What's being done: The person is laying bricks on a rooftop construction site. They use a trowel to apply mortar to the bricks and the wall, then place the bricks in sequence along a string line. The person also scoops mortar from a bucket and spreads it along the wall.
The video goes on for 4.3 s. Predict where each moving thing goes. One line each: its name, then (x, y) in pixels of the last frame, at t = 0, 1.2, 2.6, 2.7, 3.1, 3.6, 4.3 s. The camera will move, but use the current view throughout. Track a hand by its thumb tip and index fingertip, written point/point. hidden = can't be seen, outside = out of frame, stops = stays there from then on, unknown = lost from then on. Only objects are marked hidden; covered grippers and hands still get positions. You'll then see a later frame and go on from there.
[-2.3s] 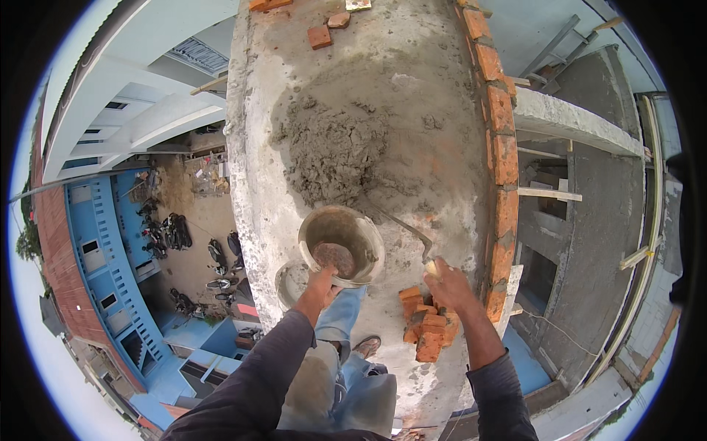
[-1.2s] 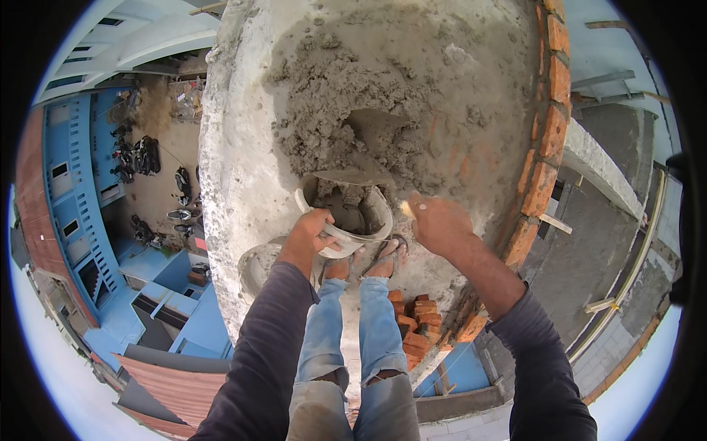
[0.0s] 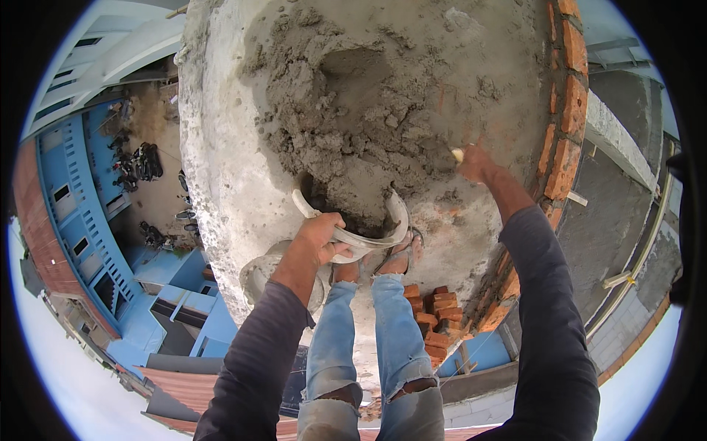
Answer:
steel trowel with wooden handle: (433, 143) (400, 128) (373, 241) (378, 266) (403, 402) (330, 436) (346, 426)
white mortar bucket with wire handle: (351, 214) (351, 217) (344, 258) (346, 260) (348, 264) (370, 365) (402, 367)
left hand: (341, 219)/(342, 221) (337, 218)/(338, 222) (325, 298)/(326, 297) (321, 297)/(322, 296) (331, 290)/(327, 281) (346, 390)/(344, 386) (386, 393)/(385, 386)
right hand: (460, 169)/(462, 161) (417, 146)/(418, 136) (335, 305)/(341, 290) (340, 331)/(351, 312) (372, 431)/(378, 420) outside (334, 440)/(332, 439)

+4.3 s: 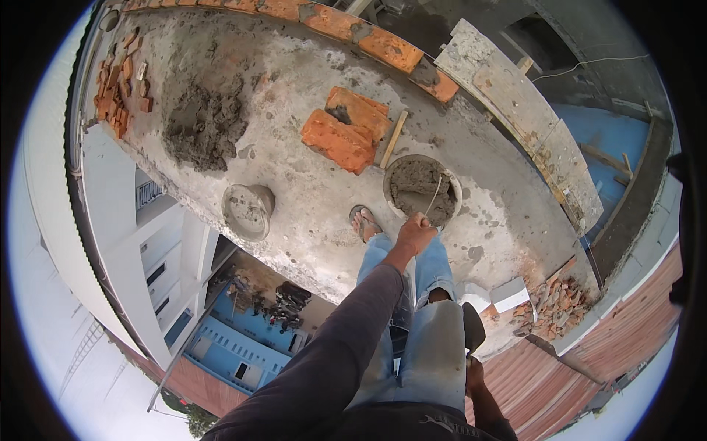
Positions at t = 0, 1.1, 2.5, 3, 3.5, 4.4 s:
steel trowel with wooden handle: (472, 331) (396, 369) (525, 354) (518, 229) (501, 224) (508, 160)
grey cement slurry bucket: (247, 212) (247, 212) (247, 212) (247, 212) (247, 212) (501, 246)
left hand: (430, 233)/(420, 226) (229, 235)/(238, 233) (479, 296)/(463, 289) (512, 385)/(504, 378) (483, 261)/(470, 250) (476, 252)/(459, 240)
right hand: (461, 361)/(464, 361) (405, 414)/(414, 408) (527, 384)/(521, 386) (531, 251)/(531, 246) (520, 240)/(520, 232) (516, 179)/(511, 175)

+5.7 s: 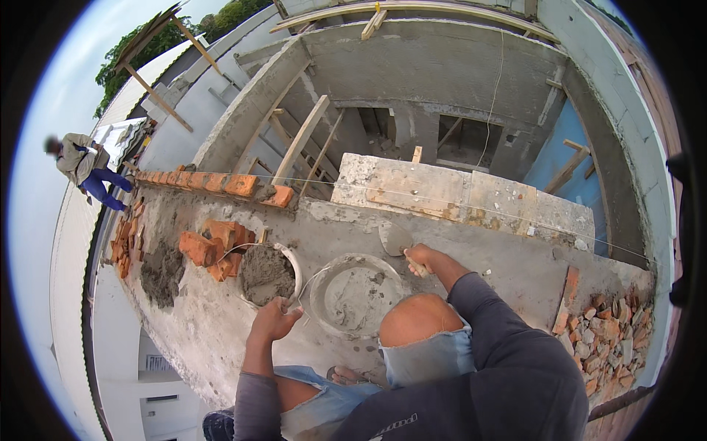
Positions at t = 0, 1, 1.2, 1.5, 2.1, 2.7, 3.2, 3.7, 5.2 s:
steel trowel with wooden handle: (398, 243) (392, 294) (391, 264) (402, 224) (362, 231) (467, 261) (386, 280) (401, 293) (484, 257)
grey cement slurry bucket: (358, 295) (376, 281) (360, 294) (360, 297) (356, 302) (355, 290) (375, 277) (370, 285) (354, 291)
left hand: (302, 310)/(285, 303) (336, 296)/(334, 291) (321, 304)/(323, 300) (316, 312)/(316, 308) (313, 316)/(312, 312) (318, 311)/(317, 305) (345, 299)/(342, 290) (330, 304)/(329, 295) (316, 317)/(315, 309)
right hand: (404, 251)/(407, 258) (419, 302)/(414, 294) (419, 279)/(418, 271) (420, 245)/(423, 237) (367, 241)/(367, 245) (473, 281)/(477, 293) (412, 295)/(414, 290) (424, 305)/(426, 311) (484, 278)/(485, 277)

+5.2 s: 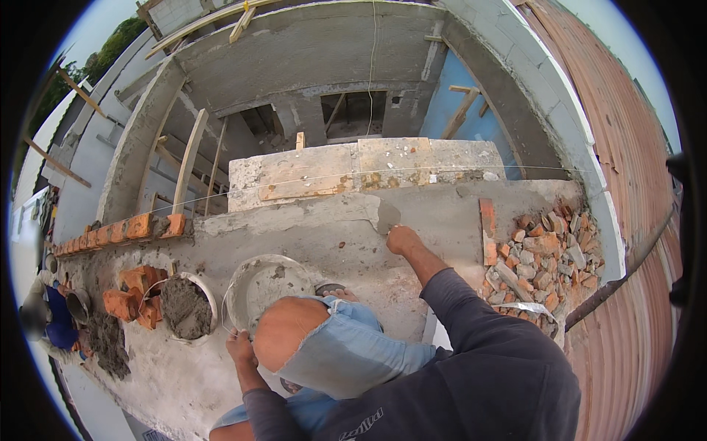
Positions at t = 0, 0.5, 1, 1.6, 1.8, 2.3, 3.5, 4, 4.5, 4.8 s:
steel trowel with wooden handle: (386, 217) (395, 238) (281, 282) (394, 223) (431, 200) (436, 207) (239, 230) (233, 231) (383, 226) (430, 245)
grey cement slurry bucket: (271, 293) (273, 287) (281, 277) (269, 287) (268, 287) (265, 290) (286, 301) (281, 307) (268, 292) (251, 321)
left hand: (245, 332)/(242, 324) (247, 325)/(242, 318) (257, 308)/(252, 299) (244, 328)/(244, 319) (245, 329)/(245, 320) (244, 334)/(244, 326) (259, 335)/(256, 330) (259, 338)/(255, 331) (225, 319)/(228, 325) (221, 326)/(223, 339)
right hand: (392, 238)/(393, 236) (408, 250)/(409, 259) (311, 281)/(315, 276) (407, 241)/(406, 245) (439, 228)/(442, 225) (438, 227)/(441, 228) (245, 237)/(250, 246) (249, 246)/(251, 246) (397, 244)/(402, 250) (437, 266)/(443, 266)

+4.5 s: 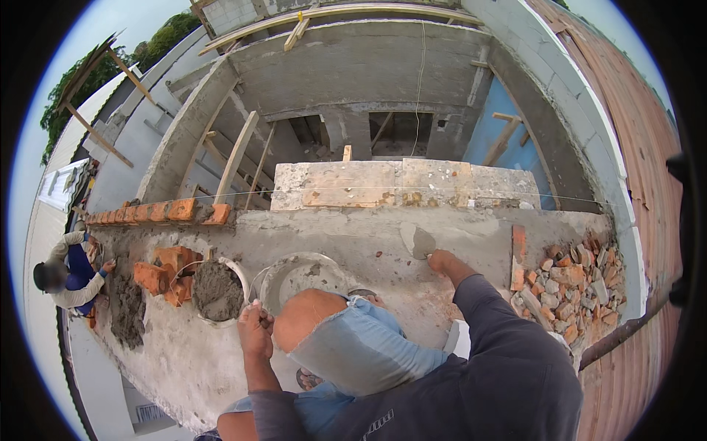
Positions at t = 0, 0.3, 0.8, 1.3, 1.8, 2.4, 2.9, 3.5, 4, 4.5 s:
steel trowel with wooden handle: (419, 243) (461, 266) (437, 253) (387, 261) (409, 280) (323, 238) (298, 300) (294, 293) (294, 294) (287, 283)
white mortar bucket with wire handle: (220, 291) (220, 291) (220, 291) (220, 291) (222, 289) (276, 302) (289, 290) stops
grey cement slurry bucket: (303, 287) (282, 310) (235, 368) (222, 377) stops
left hand: (258, 304)/(259, 311) (253, 309)/(251, 322) (201, 353)/(206, 366) (184, 326)/(174, 335) (196, 291)/(212, 307) (255, 315)/(279, 314) (266, 322)/(271, 327) (263, 331)/(272, 329) (265, 322)/(272, 321) (264, 322)/(269, 321)
right hand: (430, 260)/(434, 268) (465, 286)/(471, 288) (449, 280)/(455, 270) (398, 291)/(403, 287) (421, 310)/(429, 304) (355, 260)/(358, 248) (312, 279)/(319, 267) (311, 287)/(306, 275) (316, 284)/(318, 272) (319, 279)/(319, 268)

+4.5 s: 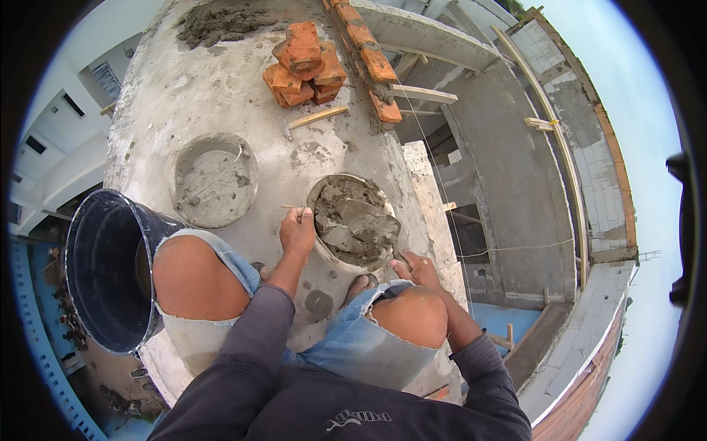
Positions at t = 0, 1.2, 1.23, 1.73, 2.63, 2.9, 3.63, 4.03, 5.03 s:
steel trowel with wooden handle: (370, 229) (407, 149) (404, 147) (397, 208) (375, 254) (390, 230) (416, 190) (377, 242) (422, 209)
white mortar bucket with wire handle: (351, 222) (341, 228) (341, 228) (350, 224) (371, 230) (359, 225) (348, 222) (368, 229) (344, 224)
left hand: (309, 211)/(308, 213) (293, 214)/(293, 220) (293, 215)/(294, 220) (309, 210)/(302, 207) (343, 215)/(340, 207) (320, 209)/(316, 204) (307, 210)/(301, 205) (335, 215)/(334, 204) (301, 210)/(293, 204)
right hand: (393, 267)/(398, 259) (411, 174)/(410, 178) (407, 171)/(408, 175) (424, 232)/(427, 225) (383, 274)/(382, 281) (413, 253)/(404, 263) (427, 231)/(431, 222) (394, 271)/(398, 268) (430, 239)/(424, 241)

